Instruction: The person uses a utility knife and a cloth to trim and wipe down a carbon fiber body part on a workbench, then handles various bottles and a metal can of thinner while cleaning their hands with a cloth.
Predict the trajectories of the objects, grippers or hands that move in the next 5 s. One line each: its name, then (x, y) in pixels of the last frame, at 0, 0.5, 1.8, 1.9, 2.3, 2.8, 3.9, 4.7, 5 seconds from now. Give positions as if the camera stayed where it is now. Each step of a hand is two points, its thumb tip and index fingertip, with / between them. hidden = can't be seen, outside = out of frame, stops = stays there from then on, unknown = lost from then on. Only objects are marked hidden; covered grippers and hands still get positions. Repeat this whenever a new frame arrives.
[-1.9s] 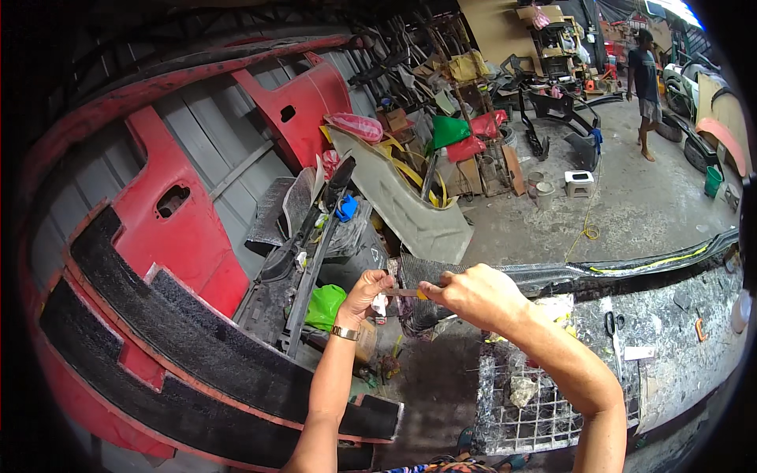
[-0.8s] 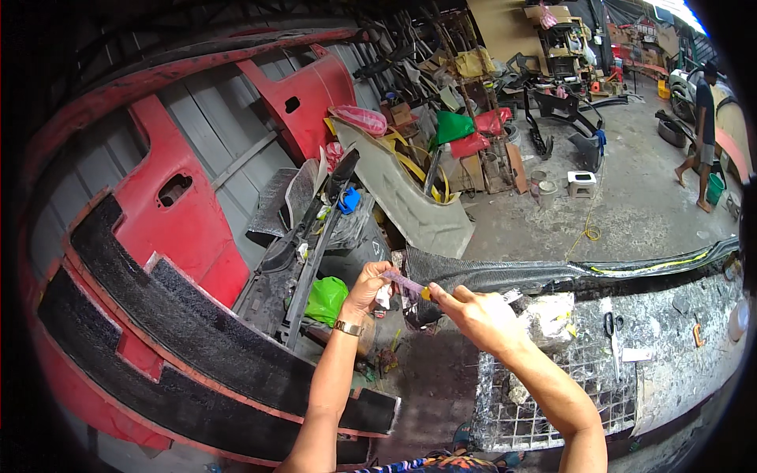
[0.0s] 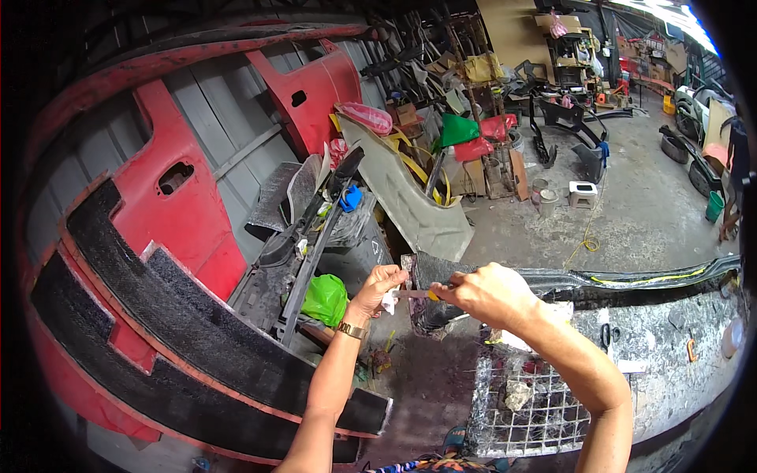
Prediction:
yellow utility knife: (433, 294) (443, 301) (447, 316) (449, 316) (438, 314) (449, 324) (467, 295) (443, 310) (501, 302)
small white cloth: (389, 300) (387, 286) (390, 287) (390, 288) (404, 343) (413, 352) (415, 356) (420, 355) (404, 355)
left hand: (404, 271)/(399, 286) (404, 262)/(402, 279) (410, 258)/(407, 279) (408, 259)/(410, 279) (418, 316)/(409, 316) (419, 318)/(409, 321) (418, 323)/(409, 331) (420, 319)/(410, 325) (405, 324)/(398, 328)
right hand: (461, 299)/(439, 286) (477, 312)/(455, 292) (472, 327)/(456, 305) (471, 328)/(457, 307) (459, 328)/(449, 307) (468, 329)/(461, 316) (483, 296)/(473, 290) (460, 304)/(447, 303) (516, 298)/(502, 295)

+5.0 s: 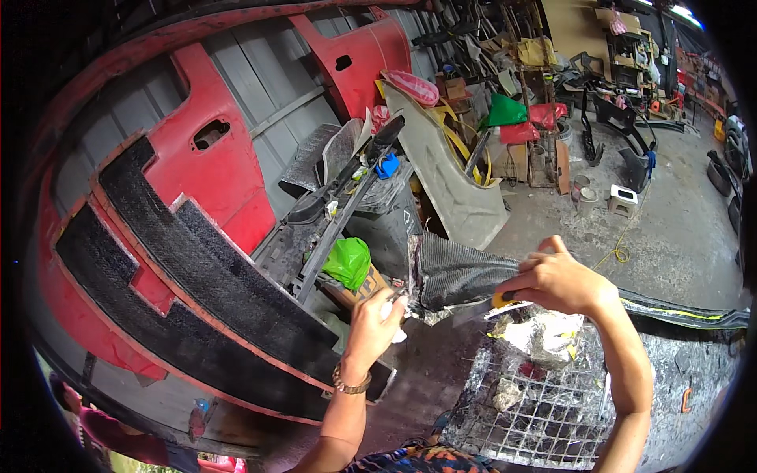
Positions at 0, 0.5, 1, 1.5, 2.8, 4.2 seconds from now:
yellow utility knife: (503, 299) (509, 389) (427, 376) (414, 334) (494, 254) (581, 287)
small white cloth: (396, 331) (384, 389) (409, 366) hidden (465, 223) (537, 181)
left hand: (403, 301)/(396, 304) (401, 381)/(400, 375) (418, 378)/(438, 362) (391, 337)/(414, 317) (475, 214)/(476, 223) (545, 181)/(541, 184)
right hand: (518, 298)/(506, 292) (491, 402)/(492, 381) (415, 380)/(423, 373) (398, 336)/(399, 346) (484, 249)/(488, 251) (576, 279)/(578, 285)

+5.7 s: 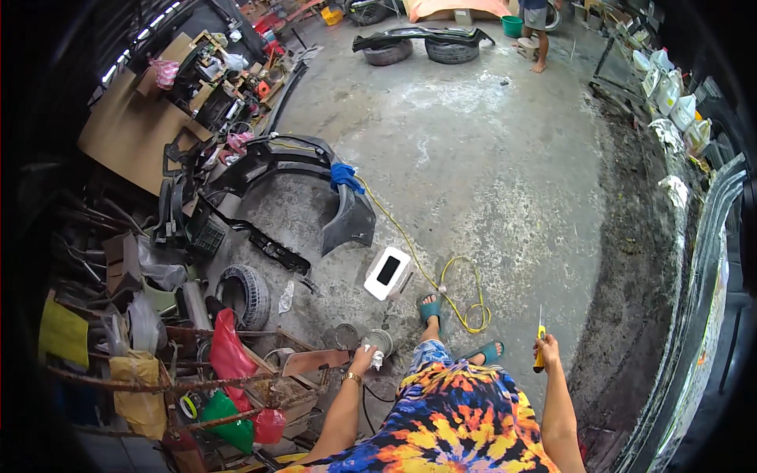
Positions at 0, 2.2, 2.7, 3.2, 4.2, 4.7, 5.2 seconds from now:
yellow utility knife: (541, 343) (651, 336) (626, 380) (523, 414) outside outside outside
small white cloth: (376, 357) (656, 315) (635, 363) (594, 408) outside outside hidden
left hand: (378, 344)/(379, 350) (653, 302)/(648, 294) (640, 365)/(635, 368) (598, 407)/(596, 408) outside outside unknown
right hand: (536, 339)/(539, 339) (657, 330)/(655, 332) (633, 370)/(629, 378) (528, 416)/(522, 418) outside outside outside

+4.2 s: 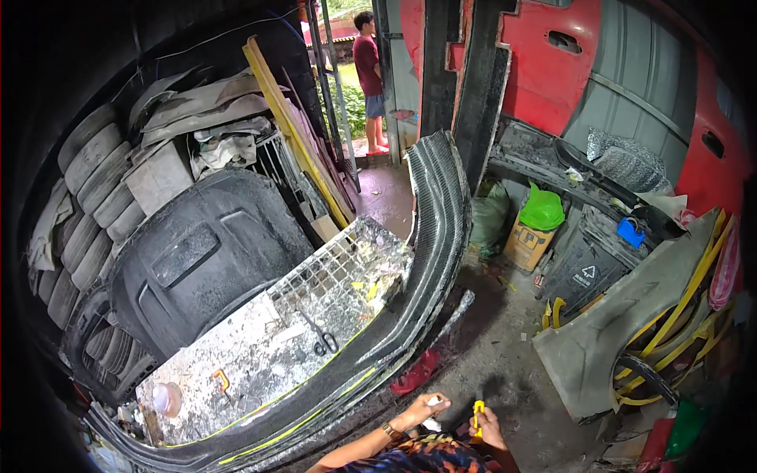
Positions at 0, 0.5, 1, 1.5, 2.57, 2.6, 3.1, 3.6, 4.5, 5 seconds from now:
yellow utility knife: (478, 415) (477, 348) (494, 336) (512, 355) (439, 268) (438, 268) (435, 263) (425, 261) stops
small white cloth: (432, 417) (433, 383) (397, 303) hidden (402, 270) (401, 270) (403, 269) (400, 267) (406, 263) (398, 267)
left hand: (448, 404)/(446, 405) (431, 361)/(432, 368) (409, 305)/(410, 292) (408, 303)/(407, 265) (414, 262)/(413, 260) (414, 261)/(412, 261) (415, 251)/(412, 252) (415, 256)/(412, 257) stops
right hand: (477, 411)/(473, 412) (476, 349)/(473, 346) (496, 333)/(492, 336) (512, 349)/(509, 353) (447, 280)/(442, 262) (445, 280)/(441, 261) (442, 279)/(439, 258) (432, 273)/(431, 257) (428, 283)/(431, 263) (432, 274)/(431, 256)

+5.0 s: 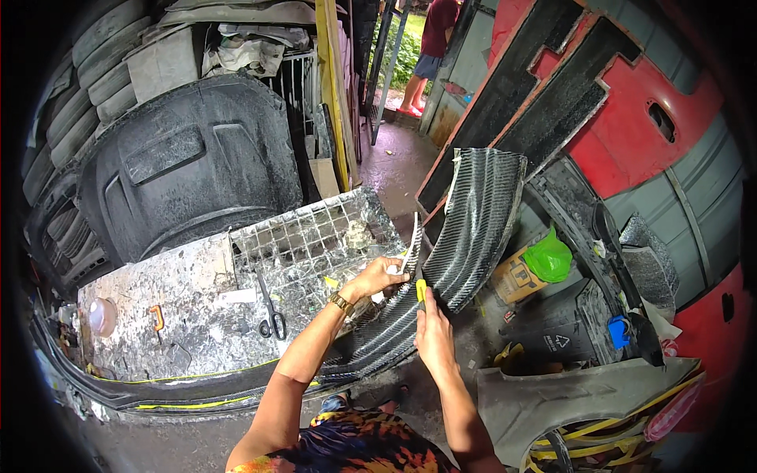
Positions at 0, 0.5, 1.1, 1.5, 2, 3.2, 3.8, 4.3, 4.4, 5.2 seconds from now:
yellow utility knife: (421, 291) (414, 296) (403, 320) (410, 308) (406, 309) (397, 313) (409, 334) (394, 320) (394, 319) (407, 333)
small white cloth: (388, 279) (391, 281) (390, 282) (370, 300) (389, 293) (381, 298) stops
thin carbon fiber edge strip: (415, 245) (418, 261) (411, 271) (409, 269) (412, 273) (405, 280) (401, 284) stops
left hand: (410, 278)/(407, 277) (405, 286)/(404, 281) (406, 285)/(406, 282) (398, 288)/(401, 285) (400, 297)/(399, 289) (392, 305)/(392, 291) (390, 305)/(388, 299) (383, 308)/(385, 294) (384, 308)/(385, 296) (384, 309)/(383, 304)
right hand: (424, 312)/(432, 289) (417, 311)/(424, 292) (406, 343)/(416, 318) (411, 327)/(418, 308) (402, 331)/(413, 311) (399, 330)/(405, 312) (409, 350)/(414, 329) (397, 329)/(397, 313) (397, 328)/(396, 312) (413, 345)/(414, 329)

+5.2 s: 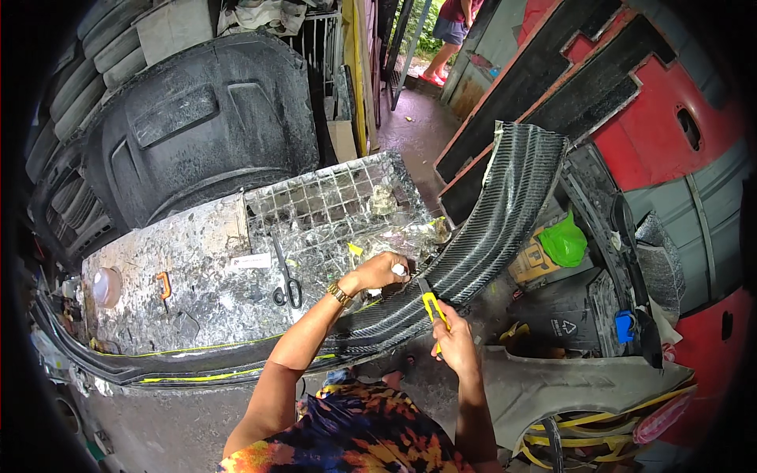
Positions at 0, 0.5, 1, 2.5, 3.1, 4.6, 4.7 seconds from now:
yellow utility knife: (432, 307) (423, 299) (417, 305) (406, 377) (423, 393) hidden hidden
small white cloth: (399, 271) (398, 270) (400, 272) (340, 251) (244, 467) (398, 356) (389, 350)
thin carbon fiber edge strip: (426, 260) (425, 260) (425, 259) (378, 246) (239, 412) hidden hidden
left hand: (406, 280)/(405, 274) (405, 279)/(406, 274) (407, 278)/(406, 272) (355, 260)/(355, 252) (258, 450)/(251, 452) (398, 360)/(395, 356) (389, 353)/(386, 349)
right hand: (438, 320)/(438, 303) (426, 309)/(426, 293) (421, 314)/(420, 299) (414, 385)/(404, 365) (434, 397)/(417, 387) (488, 391)/(485, 387) (488, 392)/(486, 388)

